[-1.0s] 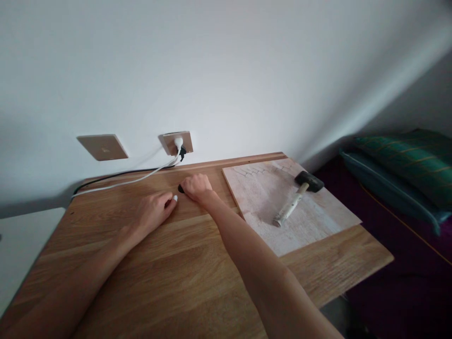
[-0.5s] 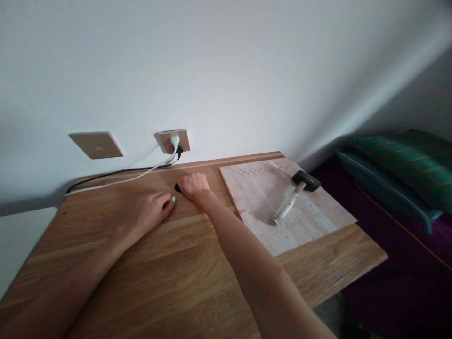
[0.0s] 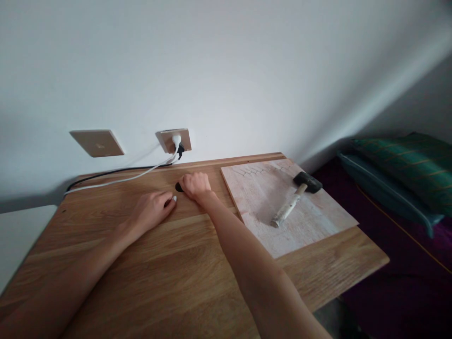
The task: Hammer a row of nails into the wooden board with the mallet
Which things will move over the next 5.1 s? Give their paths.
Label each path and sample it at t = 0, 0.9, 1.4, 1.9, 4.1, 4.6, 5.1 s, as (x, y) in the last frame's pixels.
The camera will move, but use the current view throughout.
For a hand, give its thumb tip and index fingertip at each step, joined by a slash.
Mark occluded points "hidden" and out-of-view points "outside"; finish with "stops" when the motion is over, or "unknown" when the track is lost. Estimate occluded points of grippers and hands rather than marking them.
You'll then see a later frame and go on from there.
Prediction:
pale wooden board: (282, 201) (282, 201) (282, 201) (282, 201) (279, 203) (280, 205) (249, 230)
left hand: (173, 199)/(168, 207) (173, 199)/(169, 205) (173, 199)/(169, 205) (172, 200)/(171, 206) (220, 164)/(219, 173) (221, 167)/(222, 171) (187, 184)/(183, 188)

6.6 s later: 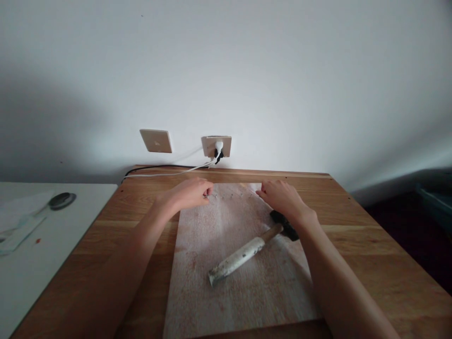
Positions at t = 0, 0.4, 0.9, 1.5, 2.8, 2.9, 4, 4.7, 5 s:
left hand: (203, 198)/(208, 199) (202, 196)/(206, 199) (202, 196)/(205, 198) (213, 203)/(212, 207) (212, 194)/(215, 197) (212, 195)/(215, 197) (214, 193)/(210, 196) (212, 196)/(213, 199) (213, 199)/(214, 203)
right hand: (260, 190)/(263, 194) (262, 191)/(266, 196) (263, 192)/(265, 196) (266, 194)/(262, 194) (252, 201)/(245, 205) (252, 201)/(245, 205) (252, 192)/(256, 197) (253, 195)/(248, 196) (243, 201)/(238, 204)

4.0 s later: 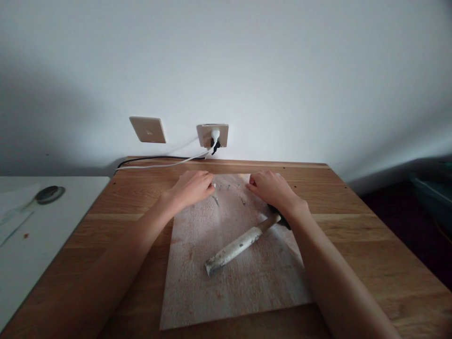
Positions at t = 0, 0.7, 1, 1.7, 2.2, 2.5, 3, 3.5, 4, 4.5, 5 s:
left hand: (211, 184)/(207, 187) (209, 187)/(209, 191) (210, 190)/(211, 194) (209, 190)/(208, 195) (210, 190)/(208, 195) (210, 191)/(207, 197) (210, 196)/(206, 200) (217, 187)/(223, 190) (219, 185)/(220, 189) (218, 184)/(218, 186) (233, 215)/(226, 213)
right hand: (250, 183)/(253, 187) (250, 186)/(246, 187) (240, 192)/(235, 195) (238, 192)/(233, 195) (238, 191)/(234, 195) (238, 196)/(233, 200) (242, 185)/(239, 191) (239, 185)/(241, 188) (243, 182)/(237, 186) (231, 195)/(226, 200) (245, 180)/(241, 183)

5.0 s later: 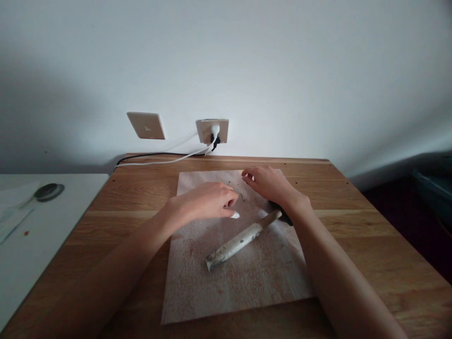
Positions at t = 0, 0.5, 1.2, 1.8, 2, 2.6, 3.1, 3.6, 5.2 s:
small metal nail: hidden hidden hidden (226, 179) (227, 186) (232, 208) (232, 208) (232, 208) hidden
left hand: (233, 211)/(226, 209) (217, 186)/(218, 187) (218, 187)/(219, 188) (218, 188)/(218, 188) (218, 188)/(218, 188) (218, 189)/(219, 190) (217, 189)/(220, 190) (218, 189)/(219, 189) (178, 214)/(180, 209)
right hand: (245, 177)/(242, 179) (229, 182)/(231, 183) (233, 183)/(227, 185) (234, 181)/(226, 182) (235, 188)/(226, 189) (270, 174)/(274, 179) (268, 179)/(273, 182) (261, 180)/(257, 183) (308, 243)/(305, 229)

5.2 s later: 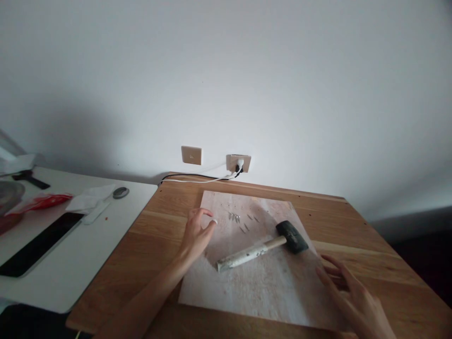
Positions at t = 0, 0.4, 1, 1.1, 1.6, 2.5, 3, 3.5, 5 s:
pale wooden board: (249, 250) (210, 242) (165, 238) (164, 238) (169, 237) (253, 268) (252, 256) stops
black rubber mallet: (263, 248) (263, 248) (263, 248) (263, 248) (263, 248) (263, 248) (263, 248) (263, 248) (313, 286)
left hand: (210, 221)/(211, 217) (170, 212)/(173, 210) (124, 205)/(124, 206) (123, 207)/(123, 206) (134, 206)/(129, 201) (201, 225)/(205, 218) (252, 219)/(258, 219) (256, 220)/(258, 220) (267, 232)/(273, 238)
right hand: (319, 266)/(318, 257) (274, 267)/(271, 252) (215, 268)/(215, 255) (218, 267)/(216, 259) (224, 269)/(221, 256) (336, 291)/(333, 286) (338, 289)/(334, 286) (357, 297)/(357, 294) (316, 274)/(313, 267)

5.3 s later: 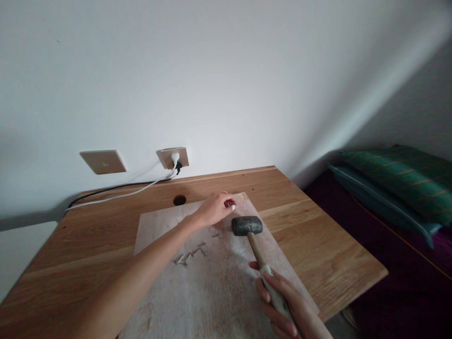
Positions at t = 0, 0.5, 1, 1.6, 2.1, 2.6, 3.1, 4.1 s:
black rubber mallet: (262, 264) (313, 221) (279, 239) (268, 244) (268, 243) (265, 240) (264, 241) (266, 246)
left hand: (230, 208)/(236, 208) (233, 209)/(239, 210) (231, 210)/(237, 210) (230, 211)/(237, 208) (232, 210)/(238, 205) (231, 211)/(239, 202) (231, 211)/(239, 200) (218, 237)/(227, 241)
right hand: (266, 266)/(253, 264) (293, 235)/(294, 216) (271, 243)/(268, 238) (259, 249)/(261, 239) (260, 251)/(261, 254) (259, 247)/(260, 254) (257, 249)/(256, 246) (261, 251)/(261, 251)

